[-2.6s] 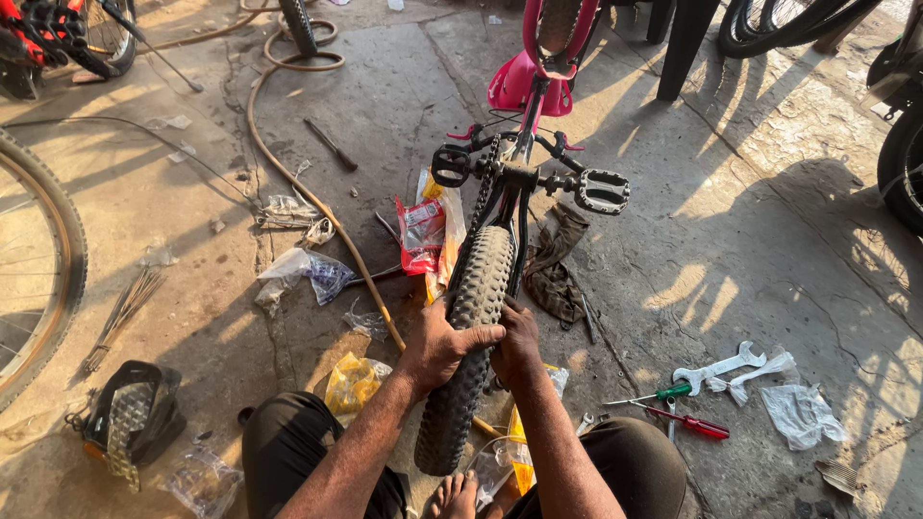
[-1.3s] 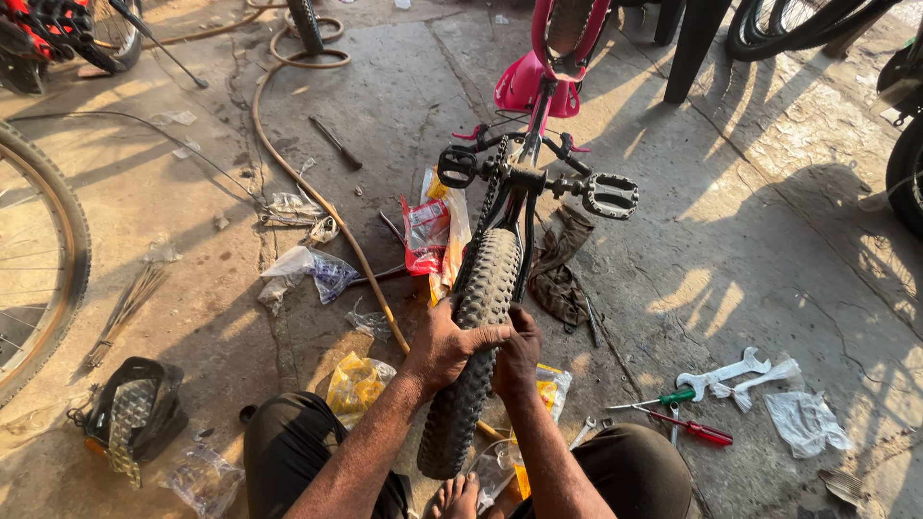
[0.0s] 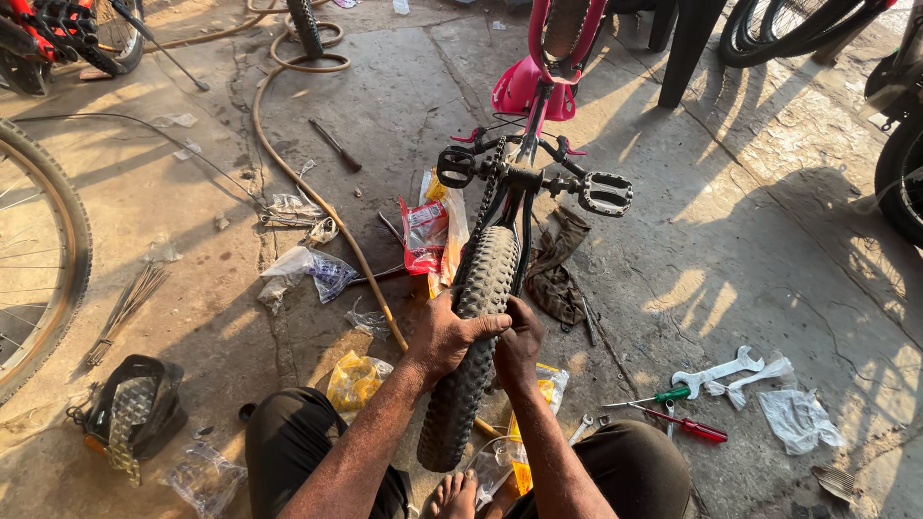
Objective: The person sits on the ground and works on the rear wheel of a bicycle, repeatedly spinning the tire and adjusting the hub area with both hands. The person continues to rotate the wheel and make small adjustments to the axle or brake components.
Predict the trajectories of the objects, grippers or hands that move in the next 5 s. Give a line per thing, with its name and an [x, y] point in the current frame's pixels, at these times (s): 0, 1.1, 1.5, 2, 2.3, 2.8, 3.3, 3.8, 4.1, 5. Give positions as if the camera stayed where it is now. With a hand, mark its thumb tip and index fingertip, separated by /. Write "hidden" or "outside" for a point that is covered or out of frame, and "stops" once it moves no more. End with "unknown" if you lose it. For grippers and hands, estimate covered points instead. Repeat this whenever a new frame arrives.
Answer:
left hand: [506, 320]/[484, 299] [502, 324]/[483, 302] [504, 321]/[480, 302] [505, 326]/[487, 303] [505, 325]/[484, 301] [505, 326]/[487, 303] [506, 325]/[486, 304] [502, 319]/[482, 298] [500, 307]/[489, 287] [496, 270]/[489, 261]

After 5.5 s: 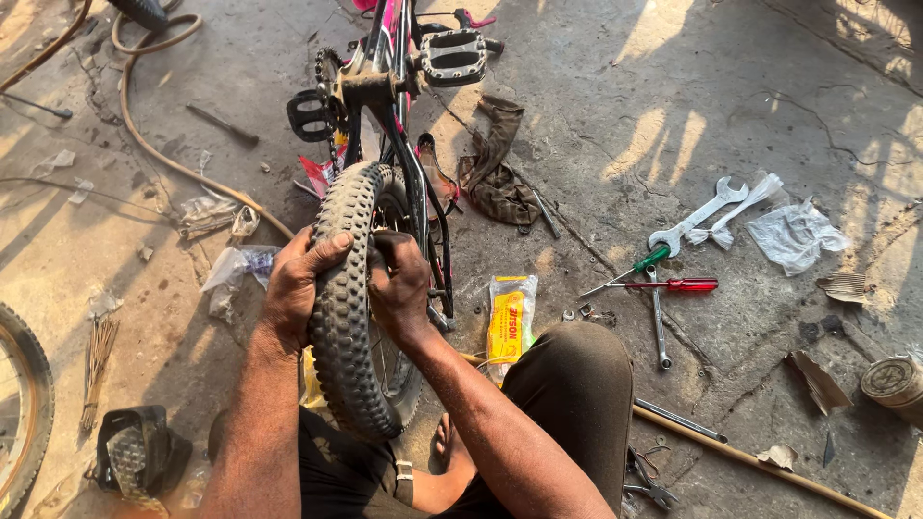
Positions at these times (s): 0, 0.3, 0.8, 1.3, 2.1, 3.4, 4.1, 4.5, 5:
bicycle rear wheel with knobby tire: [362, 301] [362, 303] [356, 305] [355, 312] [351, 317] [349, 312] [390, 287] [371, 302] [348, 310]
small round metal spoke wrench: [379, 234] [380, 235] [373, 238] hidden hidden hidden [449, 205] [446, 206] [441, 207]
left hand: [341, 235]/[350, 226] [338, 235]/[346, 220] [334, 248]/[346, 234] [336, 261]/[349, 243] [343, 281]/[346, 252] [341, 270]/[335, 259] [363, 424]/[366, 414] [305, 358]/[306, 354] [299, 360]/[314, 342]
right hand: [374, 246]/[376, 239] [374, 244]/[378, 236] [374, 248]/[367, 235] [376, 239]/[365, 233] [379, 263]/[378, 231] [391, 259]/[381, 254] [468, 196]/[461, 199] [461, 198]/[454, 202] [454, 199]/[448, 201]

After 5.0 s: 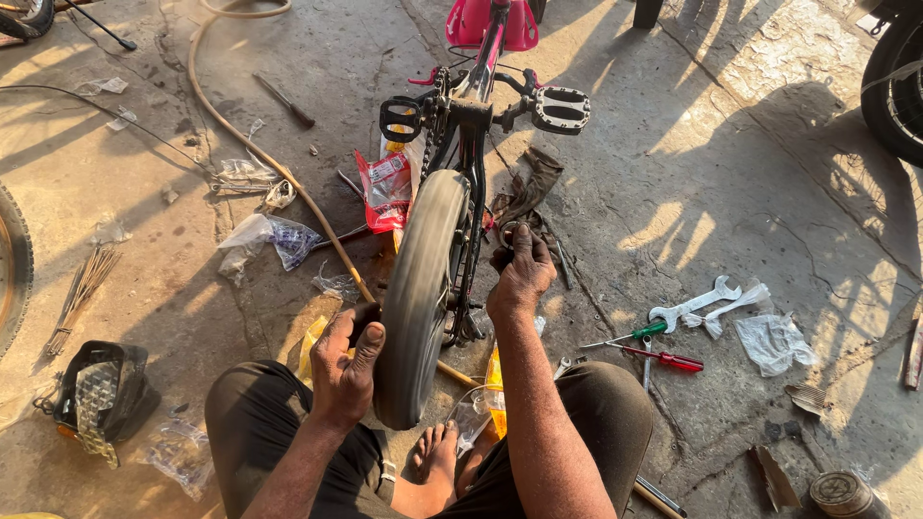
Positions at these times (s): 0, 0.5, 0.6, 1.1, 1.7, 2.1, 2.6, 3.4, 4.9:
left hand: [378, 329]/[380, 320] [405, 333]/[388, 310] [406, 333]/[388, 311] [400, 335]/[381, 311] [398, 334]/[376, 312] [408, 355]/[375, 334] [418, 243]/[387, 233] [445, 226]/[406, 207] [457, 227]/[438, 225]
right hand: [525, 230]/[517, 230] [524, 229]/[517, 229] [524, 228]/[517, 229] [524, 228]/[517, 229] [525, 228]/[519, 228] [524, 227]/[518, 228] [526, 226]/[519, 227] [526, 226]/[517, 223] [454, 258]/[447, 247]

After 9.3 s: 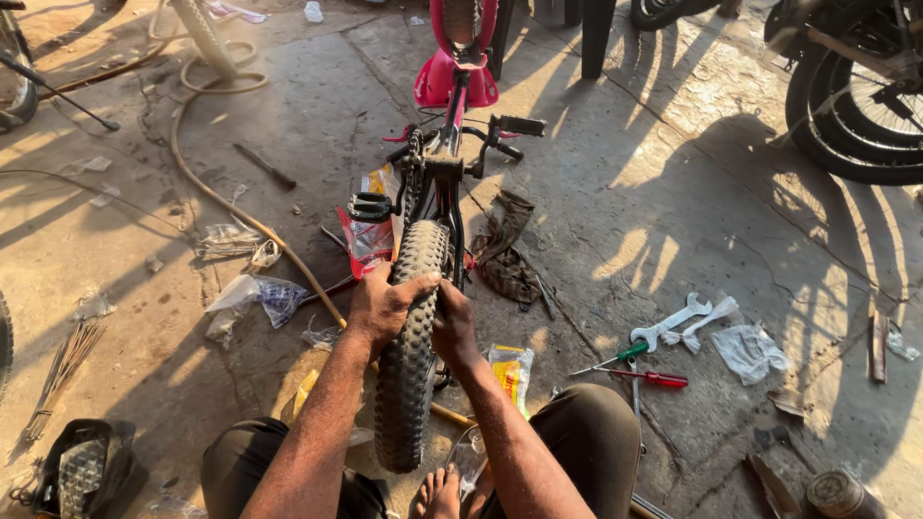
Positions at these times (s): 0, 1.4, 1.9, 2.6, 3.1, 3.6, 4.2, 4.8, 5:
bicycle rear wheel with knobby tire: [412, 346] [404, 340] [409, 342] [409, 335] [404, 336] [407, 332] [402, 332] [444, 318] [452, 302]
small round metal spoke wrench: hidden hidden hidden hidden [467, 265] [477, 257] [482, 253] [509, 271] [521, 274]
left hand: [433, 276]/[418, 277] [437, 318]/[403, 301] [444, 323]/[402, 305] [441, 317]/[402, 305] [426, 283]/[392, 294] [356, 442]/[359, 428] [351, 341]/[353, 341] [439, 355]/[412, 339] [471, 366]/[434, 342]
right hand: [430, 297]/[422, 286] [437, 299]/[432, 292] [442, 293]/[432, 282] [425, 293]/[415, 280] [476, 268]/[473, 264] [488, 262]/[485, 257] [493, 255]/[490, 249] [517, 273]/[512, 267] [525, 275]/[519, 270]

